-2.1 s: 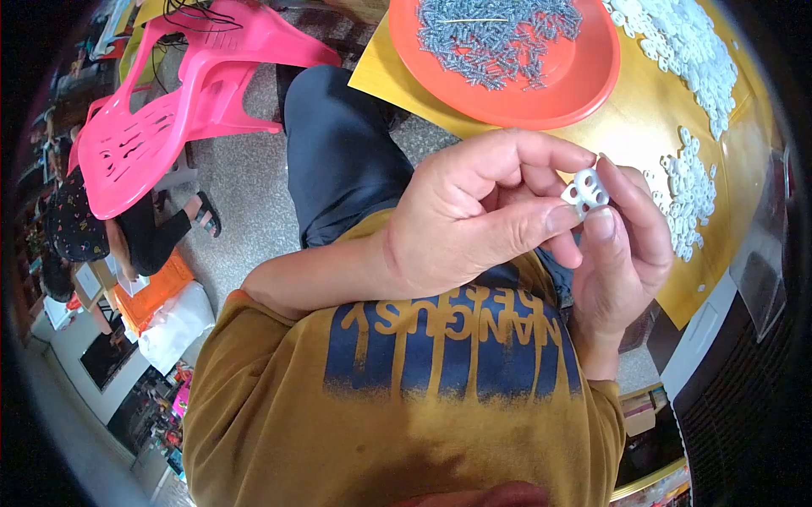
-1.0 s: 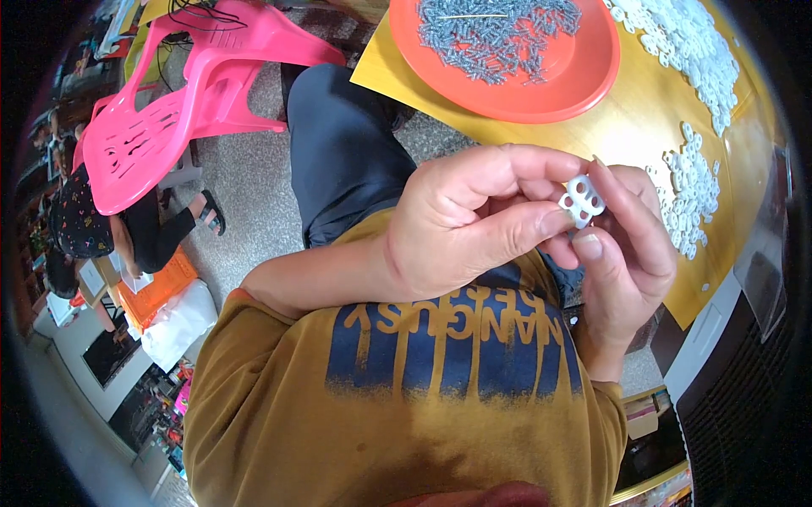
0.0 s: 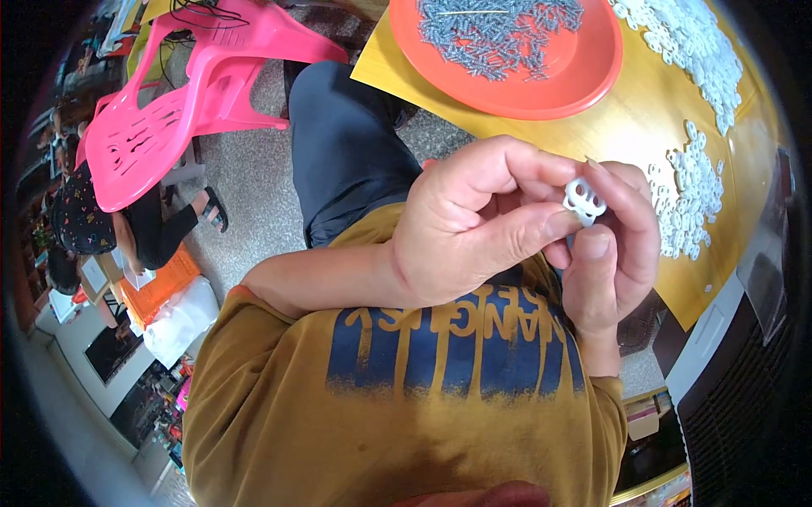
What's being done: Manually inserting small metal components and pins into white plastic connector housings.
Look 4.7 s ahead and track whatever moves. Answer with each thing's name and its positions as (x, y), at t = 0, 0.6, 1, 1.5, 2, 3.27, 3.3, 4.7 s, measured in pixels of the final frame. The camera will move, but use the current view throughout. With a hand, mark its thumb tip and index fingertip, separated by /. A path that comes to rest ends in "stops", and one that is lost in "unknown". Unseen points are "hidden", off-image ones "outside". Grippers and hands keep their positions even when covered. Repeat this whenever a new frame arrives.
left hand: (559, 222)/(569, 180) (563, 233)/(579, 198) (556, 231)/(581, 186) (564, 228)/(582, 186) (569, 189)/(582, 179) (698, 133)/(697, 126) (698, 134)/(696, 128) (643, 189)/(648, 177)
right hand: (585, 231)/(588, 168) (610, 251)/(595, 185) (614, 237)/(600, 172) (592, 246)/(605, 185) (588, 199)/(606, 174) (615, 229)/(643, 219) (615, 229)/(643, 218) (629, 232)/(655, 219)

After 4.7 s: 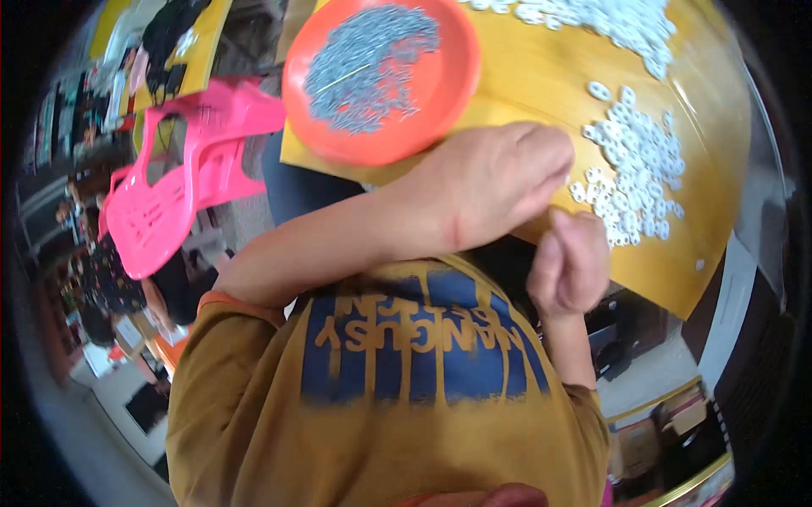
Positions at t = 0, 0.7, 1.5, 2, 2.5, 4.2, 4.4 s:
white plastic two-hole insert: hidden (400, 203) (350, 206) (358, 203) stops
left hand: (546, 183)/(546, 168) (392, 211)/(399, 198) (344, 207)/(350, 201) (352, 202)/(359, 197) stops
right hand: (545, 233)/(558, 213) (420, 213)/(422, 190) (418, 105)/(414, 87) (429, 102)/(418, 92) (439, 112)/(426, 104) (425, 120)/(417, 111) (425, 132)/(419, 122)

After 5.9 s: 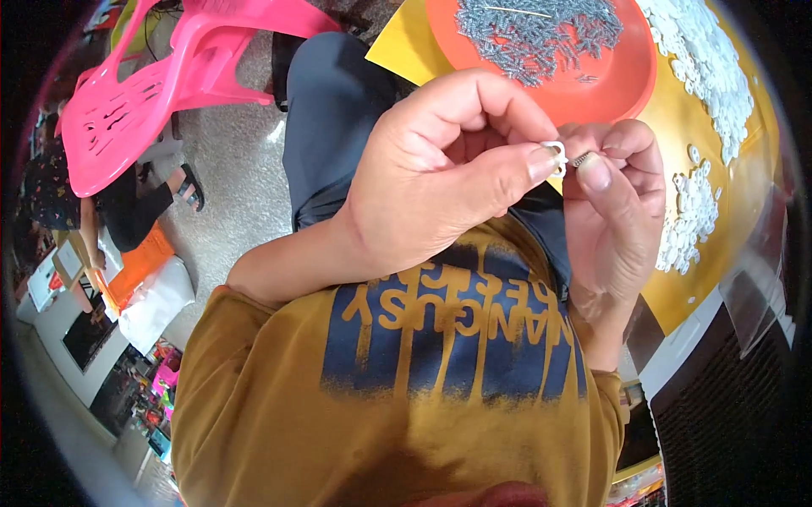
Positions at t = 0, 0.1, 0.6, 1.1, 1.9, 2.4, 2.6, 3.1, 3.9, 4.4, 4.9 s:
white plastic two-hole insert: (554, 158) (555, 163) (552, 167) (556, 171) (531, 172) (575, 179) (582, 175) (561, 180) (608, 191) (607, 179) (606, 176)
small metal spring: (580, 160) (577, 160) (564, 167) (567, 172) (535, 172) (584, 182) (593, 174) (575, 180) (627, 194) (626, 180) (626, 179)
white plastic housing: hidden hidden hidden hidden hidden hidden hidden hidden (644, 184) (625, 186) (616, 187)
left hand: (545, 158)/(543, 134) (545, 162)/(541, 136) (546, 168)/(541, 139) (544, 177)/(540, 149) (517, 175)/(524, 149) (568, 175)/(572, 158) (575, 173)/(576, 157) (552, 176)/(555, 163) (597, 189)/(603, 162) (592, 175)/(598, 147) (596, 177)/(601, 150)
right hand: (596, 170)/(612, 148) (593, 168)/(614, 155) (576, 175)/(609, 168) (585, 184)/(603, 156) (548, 181)/(540, 174) (598, 194)/(596, 182) (650, 193)/(661, 176) (697, 158)/(701, 151) (666, 204)/(645, 141) (631, 207)/(624, 164) (618, 206)/(620, 164)

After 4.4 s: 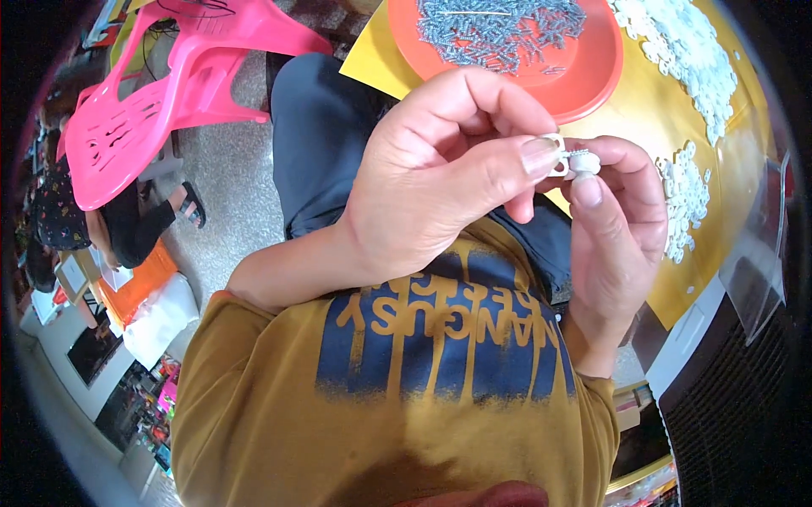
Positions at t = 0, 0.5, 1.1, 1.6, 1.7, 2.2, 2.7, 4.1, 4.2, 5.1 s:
white plastic two-hole insert: (556, 155) (558, 154) (548, 167) (544, 167) (545, 171) (546, 174) (544, 189) (559, 196) (562, 203) (566, 222)
small metal spring: (576, 153) (579, 154) (566, 165) (562, 165) (563, 169) (565, 172) (562, 186) hidden hidden hidden
white plastic housing: (585, 164) (577, 166) (578, 159) (585, 170) (583, 171) (583, 183) (575, 194) (575, 186) (576, 189) (576, 212)
left hand: (538, 152)/(544, 125) (545, 155)/(550, 129) (531, 163)/(533, 139) (528, 165)/(531, 142) (531, 165)/(533, 142) (537, 166)/(539, 150) (536, 178)/(537, 162) (534, 189)/(548, 157) (535, 194)/(553, 154) (540, 233)/(562, 196)
right hand: (592, 184)/(582, 143) (581, 185)/(578, 143) (592, 189)/(586, 132) (611, 173)/(583, 136) (612, 172)/(578, 143) (613, 172)/(584, 143) (603, 180)/(578, 145) (556, 218)/(582, 153) (553, 227)/(581, 156) (575, 247)/(570, 166)

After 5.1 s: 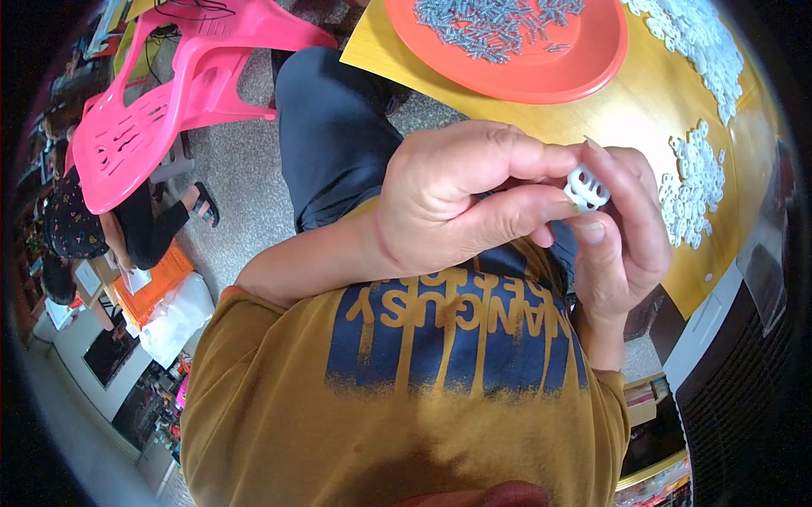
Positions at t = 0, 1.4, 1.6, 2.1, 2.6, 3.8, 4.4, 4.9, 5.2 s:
white plastic housing: (587, 186) (581, 183) (580, 179) (584, 177) (568, 138) hidden hidden hidden hidden
white plastic two-hole insert: hidden hidden hidden hidden hidden (681, 144) (691, 161) (667, 139) (670, 143)
left hand: (550, 211)/(572, 170) (558, 223)/(556, 169) (560, 219)/(555, 166) (552, 209)/(554, 151) (547, 136)/(553, 129) (679, 148)/(678, 136) (687, 163)/(680, 147) (669, 153)/(665, 135) (648, 129)/(645, 110)
right hand: (588, 224)/(578, 139) (610, 237)/(568, 139) (614, 224)/(572, 136) (619, 221)/(576, 133) (582, 170)/(572, 102) (733, 454)/(696, 485) (716, 446)/(707, 431) (702, 339)/(703, 284) (698, 314)/(693, 284)

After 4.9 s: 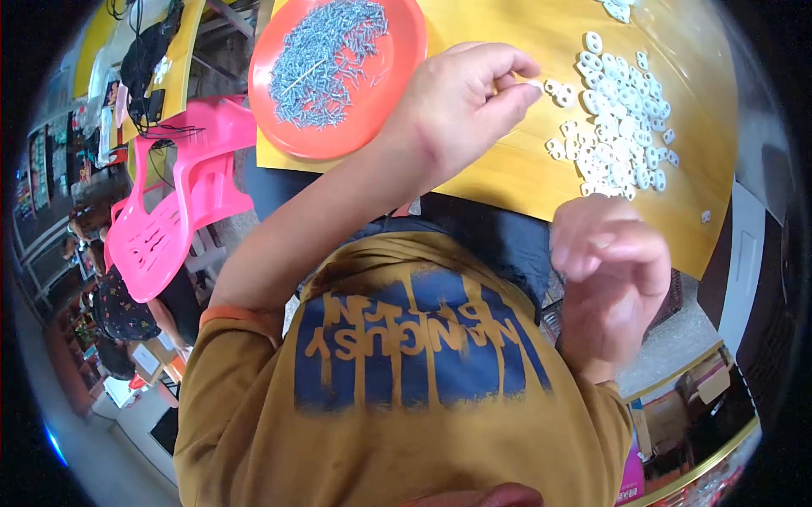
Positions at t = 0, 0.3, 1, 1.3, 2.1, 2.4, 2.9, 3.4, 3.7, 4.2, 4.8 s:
white plastic two-hole insert: (534, 86) (541, 88) (558, 92) (564, 93) (423, 225) (408, 217) (404, 216) (399, 215) (384, 216) (293, 167) (305, 183)
small metal spring: hidden hidden hidden hidden hidden hidden hidden hidden (374, 74) (327, 146) hidden
left hand: (540, 100)/(535, 84) (517, 89)/(505, 72) (571, 81)/(563, 71) (576, 82)/(563, 75) (419, 229)/(431, 225) (402, 223)/(414, 218) (398, 222)/(411, 215) (393, 221)/(406, 214) (377, 222)/(392, 214) (281, 178)/(298, 151) (295, 192)/(305, 165)
right hand: (618, 317)/(598, 237) (631, 279)/(611, 241) (604, 236)/(610, 212) (620, 177)/(631, 156) (397, 67)/(394, 58) (373, 70)/(366, 62) (385, 70)/(383, 62) (394, 73)/(396, 63) (383, 67)/(383, 66) (328, 151)/(328, 117) unknown

